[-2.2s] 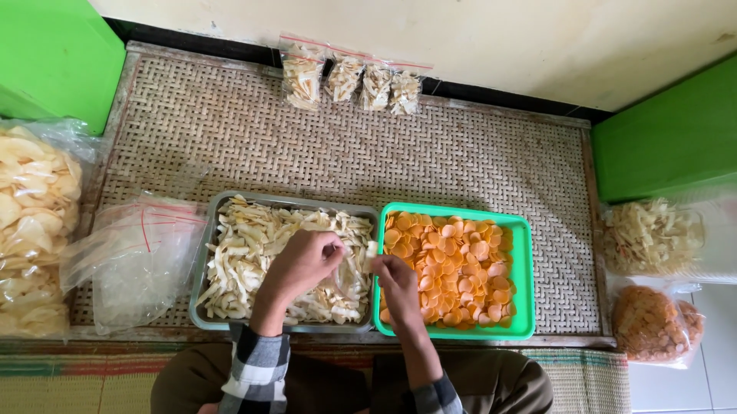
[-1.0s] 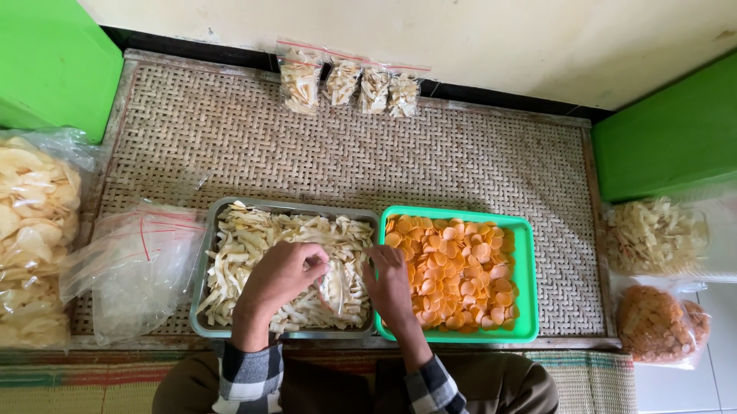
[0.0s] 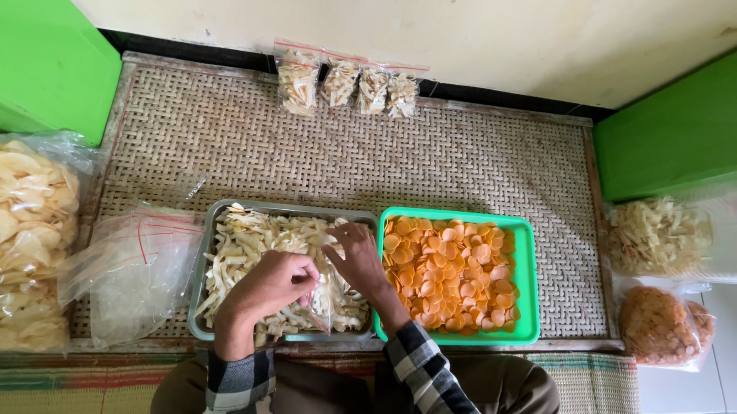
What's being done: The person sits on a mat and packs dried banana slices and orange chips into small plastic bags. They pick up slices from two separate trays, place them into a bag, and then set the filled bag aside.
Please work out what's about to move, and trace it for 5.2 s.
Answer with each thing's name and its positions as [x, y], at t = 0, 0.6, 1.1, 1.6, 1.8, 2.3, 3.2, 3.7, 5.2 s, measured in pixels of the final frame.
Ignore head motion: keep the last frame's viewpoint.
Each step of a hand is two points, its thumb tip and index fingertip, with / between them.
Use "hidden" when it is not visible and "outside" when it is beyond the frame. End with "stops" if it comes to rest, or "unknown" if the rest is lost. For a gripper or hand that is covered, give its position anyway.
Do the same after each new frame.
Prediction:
small clear zip bag of banana slices: [325, 297] [325, 294] [341, 288] [344, 286] [337, 294] [337, 290] [338, 285] [336, 292] [340, 284]
pale dried banana slice: hidden [348, 253] [367, 269] hidden hidden hidden hidden hidden hidden
left hand: [322, 283]/[317, 286] [321, 278]/[317, 283] [338, 268]/[337, 269] [339, 269]/[339, 266] [329, 274]/[331, 278] [329, 269]/[333, 271] [332, 262]/[335, 266] [330, 273]/[332, 275] [339, 264]/[337, 262]
right hand: [325, 248]/[325, 233] [340, 261]/[345, 258] [375, 262]/[368, 267] [367, 275]/[361, 275] [364, 256]/[366, 248] [351, 263]/[354, 265] [333, 311]/[334, 288] [358, 265]/[359, 250] [342, 279]/[346, 276]

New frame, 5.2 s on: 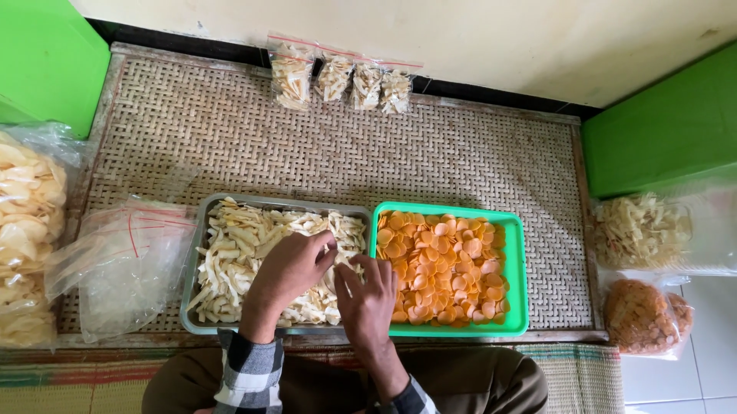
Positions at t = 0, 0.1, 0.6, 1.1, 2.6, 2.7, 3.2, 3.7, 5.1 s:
small clear zip bag of banana slices: [335, 274] [333, 274] [326, 278] [327, 283] [324, 281] [319, 285] [311, 282] [335, 270] [351, 251]
left hand: [334, 254]/[332, 252] [333, 255]/[332, 254] [321, 259]/[322, 260] [321, 268]/[325, 267] [319, 260]/[321, 265] [314, 263]/[314, 267] [306, 259]/[304, 268] [328, 252]/[331, 250] [350, 242]/[347, 232]
right hand: [337, 269]/[341, 266] [331, 277]/[335, 265] [371, 267]/[373, 249] [338, 241]/[331, 230] [352, 257]/[355, 249] [344, 250]/[346, 238] [334, 248]/[336, 245] [348, 282]/[350, 278] [369, 237]/[367, 231]

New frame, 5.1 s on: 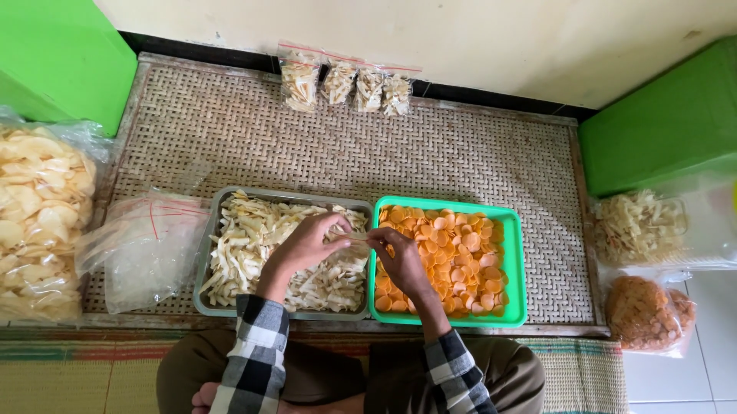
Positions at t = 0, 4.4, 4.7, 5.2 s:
small clear zip bag of banana slices: [351, 255] [330, 67] stops
right hand: [368, 242]/[367, 235] [342, 262]/[344, 252] [340, 275]/[340, 265] [356, 287]/[356, 277]

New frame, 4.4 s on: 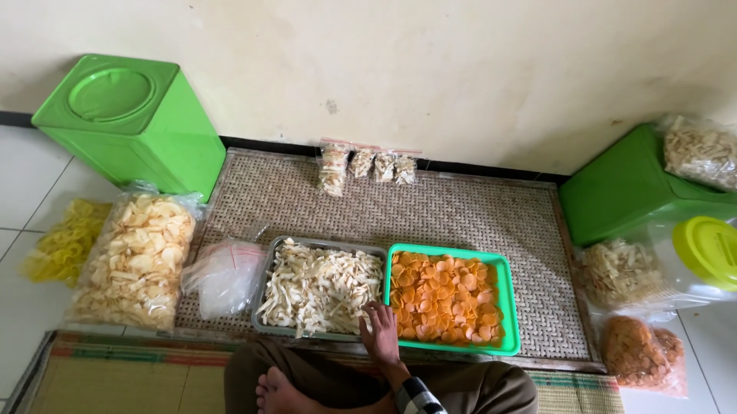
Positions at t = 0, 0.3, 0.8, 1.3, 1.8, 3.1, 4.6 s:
small clear zip bag with red seal: hidden hidden hidden [245, 276] [245, 276] [383, 287] [355, 290]
right hand: [359, 317]/[361, 307] [357, 328]/[358, 319] [370, 340]/[370, 331] [375, 344]/[375, 334] [366, 329]/[370, 316] [380, 288]/[386, 294] [373, 300]/[369, 290]

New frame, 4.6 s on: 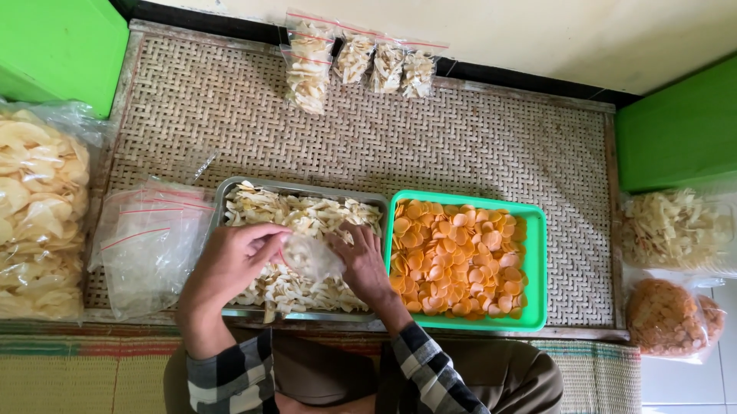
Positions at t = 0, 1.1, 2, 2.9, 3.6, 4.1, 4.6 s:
small clear zip bag with red seal: [309, 255] [316, 238] [313, 245] [342, 253] [312, 242] [314, 254] [311, 263]
left hand: [281, 242]/[291, 237] [302, 219]/[306, 211] [302, 226]/[304, 222] [344, 228]/[339, 238] [303, 220]/[307, 218] [314, 231]/[320, 228] [316, 241]/[321, 236]
right hand: [335, 250]/[330, 238] [339, 252]/[339, 242] [335, 238]/[339, 231] [357, 252]/[354, 241] [363, 251]/[357, 239] [359, 238]/[358, 239] [358, 250]/[357, 240]

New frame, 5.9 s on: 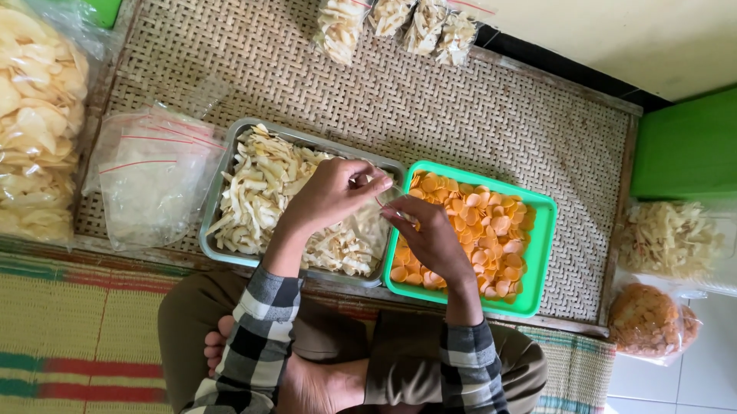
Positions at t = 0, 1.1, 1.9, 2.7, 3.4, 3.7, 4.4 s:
small clear zip bag with red seal: [373, 209] [382, 219] [359, 224] [372, 235] [361, 210] [364, 208] [373, 222]
left hand: [386, 181]/[379, 192] [374, 211]/[383, 204] [361, 201]/[359, 209] [380, 212]/[383, 210] [364, 189]/[362, 196] [363, 187]/[364, 189] [374, 200]/[367, 208]
right hand: [385, 217]/[381, 210] [368, 235]/[384, 223] [378, 247]/[379, 241] [397, 241]/[406, 236] [382, 249]/[384, 238] [357, 248]/[359, 234] [411, 240]/[406, 237]

